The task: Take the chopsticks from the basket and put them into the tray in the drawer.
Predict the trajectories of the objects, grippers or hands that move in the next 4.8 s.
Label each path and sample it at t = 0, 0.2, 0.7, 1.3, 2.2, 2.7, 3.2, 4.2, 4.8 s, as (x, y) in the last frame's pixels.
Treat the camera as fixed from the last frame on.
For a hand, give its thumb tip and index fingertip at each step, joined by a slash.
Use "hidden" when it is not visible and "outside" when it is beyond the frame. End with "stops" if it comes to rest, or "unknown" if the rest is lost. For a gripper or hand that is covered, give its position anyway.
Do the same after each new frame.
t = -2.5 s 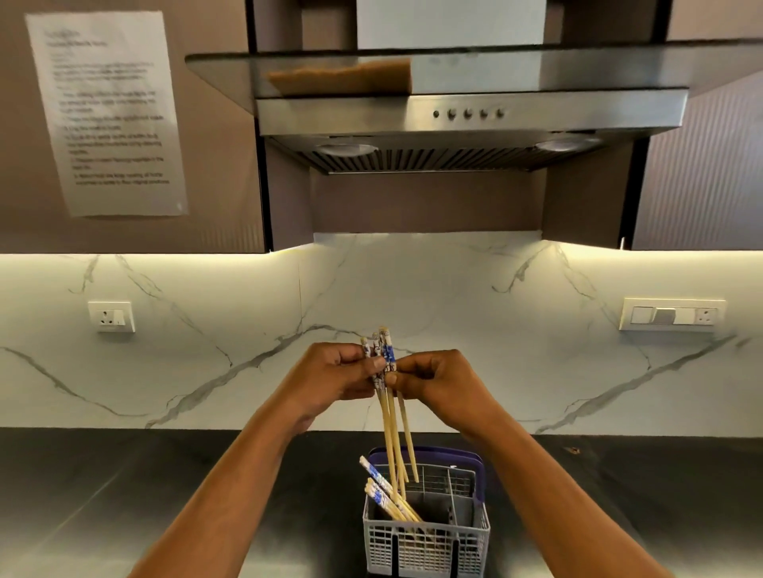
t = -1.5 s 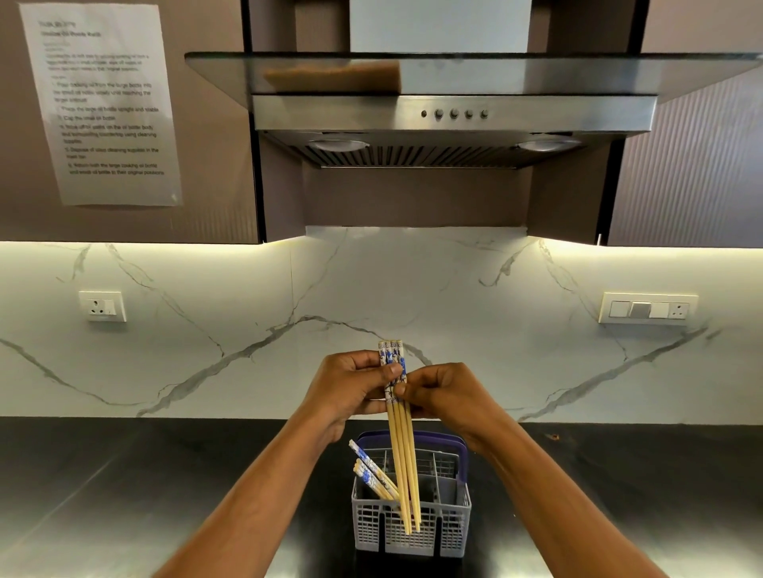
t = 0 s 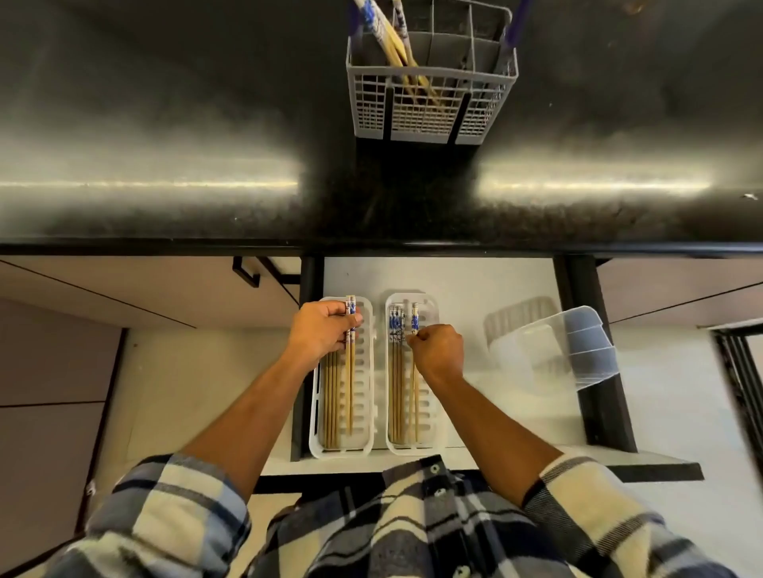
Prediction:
pair of wooden chopsticks with blue-patterned tops: (351, 364) (349, 368) (348, 376) (349, 381) (343, 379) hidden hidden hidden hidden
pair of wooden chopsticks with blue-patterned tops: (395, 45) (395, 45) (395, 45) (395, 45) (395, 45) (395, 45) (395, 45) (388, 26) outside
pair of wooden chopsticks with blue-patterned tops: (400, 48) (400, 48) (400, 48) (400, 48) (400, 48) (400, 48) (400, 48) (401, 36) outside
left hand: (358, 320)/(358, 314) (360, 324)/(359, 322) (354, 334)/(346, 334) (341, 336)/(339, 332) (349, 400)/(350, 347) (343, 392)/(349, 346) (380, 300)/(368, 260) outside/(395, 5) outside
right hand: (411, 336)/(414, 351) (409, 341)/(408, 352) (411, 340)/(410, 345) (412, 340)/(414, 340) (413, 359)/(412, 356) (411, 367)/(410, 363) (421, 291)/(417, 288) (397, 5)/(389, 17) outside

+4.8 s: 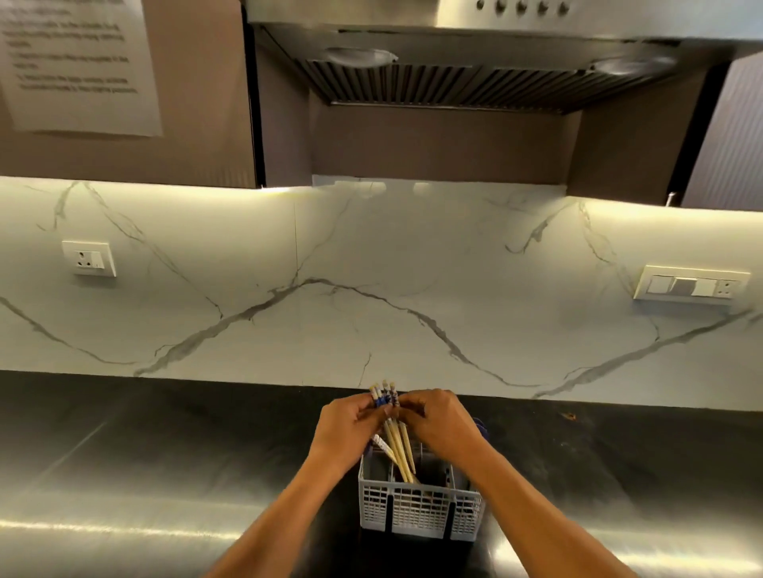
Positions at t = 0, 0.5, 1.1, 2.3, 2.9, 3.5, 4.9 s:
pair of wooden chopsticks with blue-patterned tops: (393, 435) (414, 364) (422, 371) (431, 388) (433, 398) (423, 404) outside
pair of wooden chopsticks with blue-patterned tops: (404, 435) (422, 366) (433, 372) (440, 387) (442, 397) (434, 403) outside
left hand: (389, 404)/(393, 409) (410, 308)/(416, 305) (430, 296)/(437, 292) (436, 311)/(437, 307) (444, 326)/(445, 323) (438, 373)/(443, 366) outside
right hand: (395, 404)/(392, 408) (415, 315)/(403, 311) (428, 307)/(422, 314) (439, 360)/(431, 367) (426, 386)/(419, 392) (435, 400)/(425, 411) outside

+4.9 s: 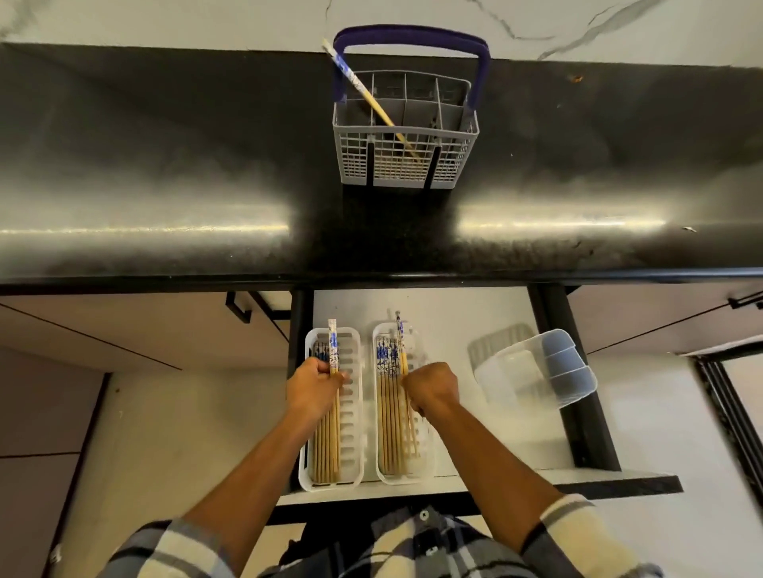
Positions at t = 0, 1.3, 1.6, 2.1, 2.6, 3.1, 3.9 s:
pair of wooden chopsticks with blue-patterned tops: (335, 397) (344, 412) (347, 414) (343, 412) (338, 414) hidden hidden
pair of wooden chopsticks with blue-patterned tops: (407, 384) (404, 402) (404, 403) (405, 404) (403, 405) hidden hidden
left hand: (344, 371)/(335, 373) (352, 390)/(347, 392) (350, 391)/(344, 391) (341, 382)/(341, 377) (339, 396)/(340, 390) (346, 383)/(341, 385) (356, 95)/(362, 101)
right hand: (407, 384)/(408, 392) (404, 396)/(408, 395) (403, 393)/(407, 394) (396, 394)/(404, 395) (396, 398)/(404, 397) (401, 391)/(403, 391) (385, 99)/(380, 102)

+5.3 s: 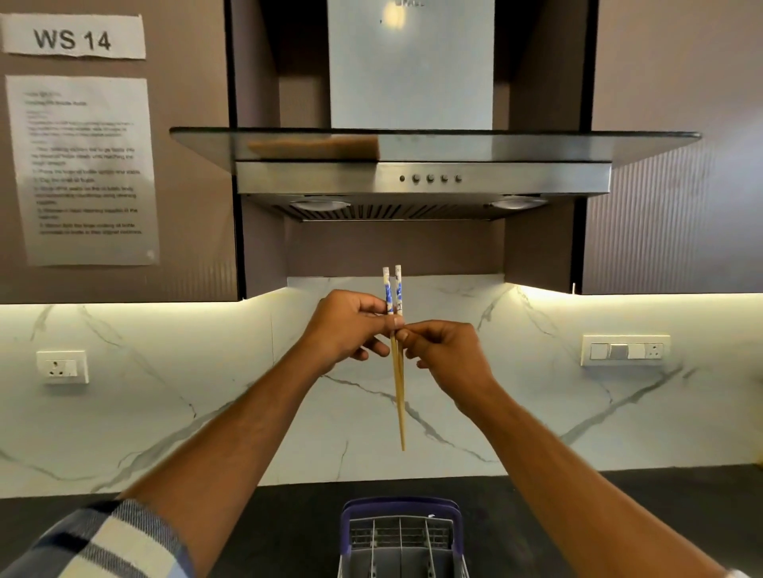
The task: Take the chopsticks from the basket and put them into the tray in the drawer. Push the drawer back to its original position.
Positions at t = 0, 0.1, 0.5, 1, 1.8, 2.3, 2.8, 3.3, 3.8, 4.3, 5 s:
wooden chopstick with blue-patterned top: (395, 355) (396, 360) outside outside outside outside outside hidden hidden hidden hidden
wooden chopstick with blue-patterned top: (401, 355) (404, 361) outside outside outside outside outside hidden hidden hidden hidden
left hand: (399, 316)/(398, 315) (398, 320)/(396, 319) (327, 566)/(329, 568) outside outside outside outside outside outside unknown
right hand: (401, 332)/(395, 335) (405, 336)/(400, 340) outside outside outside outside outside outside outside unknown

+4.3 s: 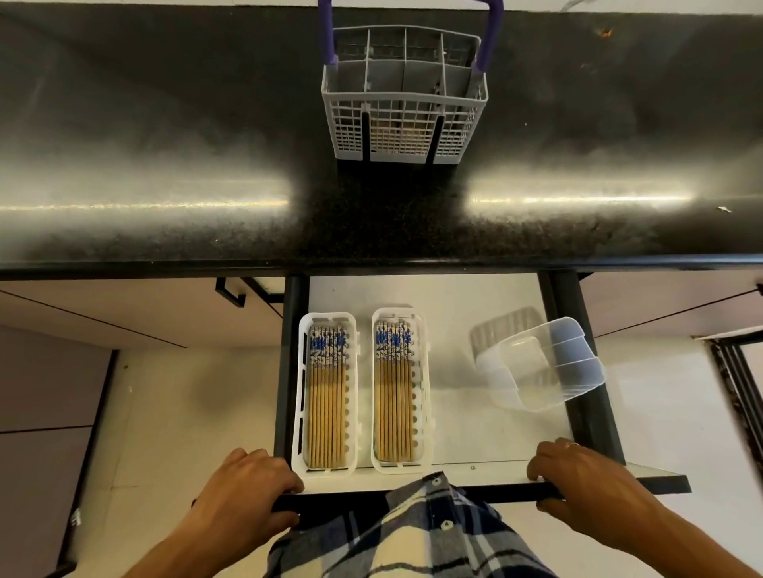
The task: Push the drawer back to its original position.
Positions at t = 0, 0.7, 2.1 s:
white kitchen drawer with black edges: (439, 379) (434, 313) (419, 286)
left hand: (313, 509)/(315, 478) (307, 409)/(307, 388) (281, 270)/(286, 226)
right hand: (524, 498)/(515, 472) (515, 405)/(511, 389) (516, 280)/(533, 223)

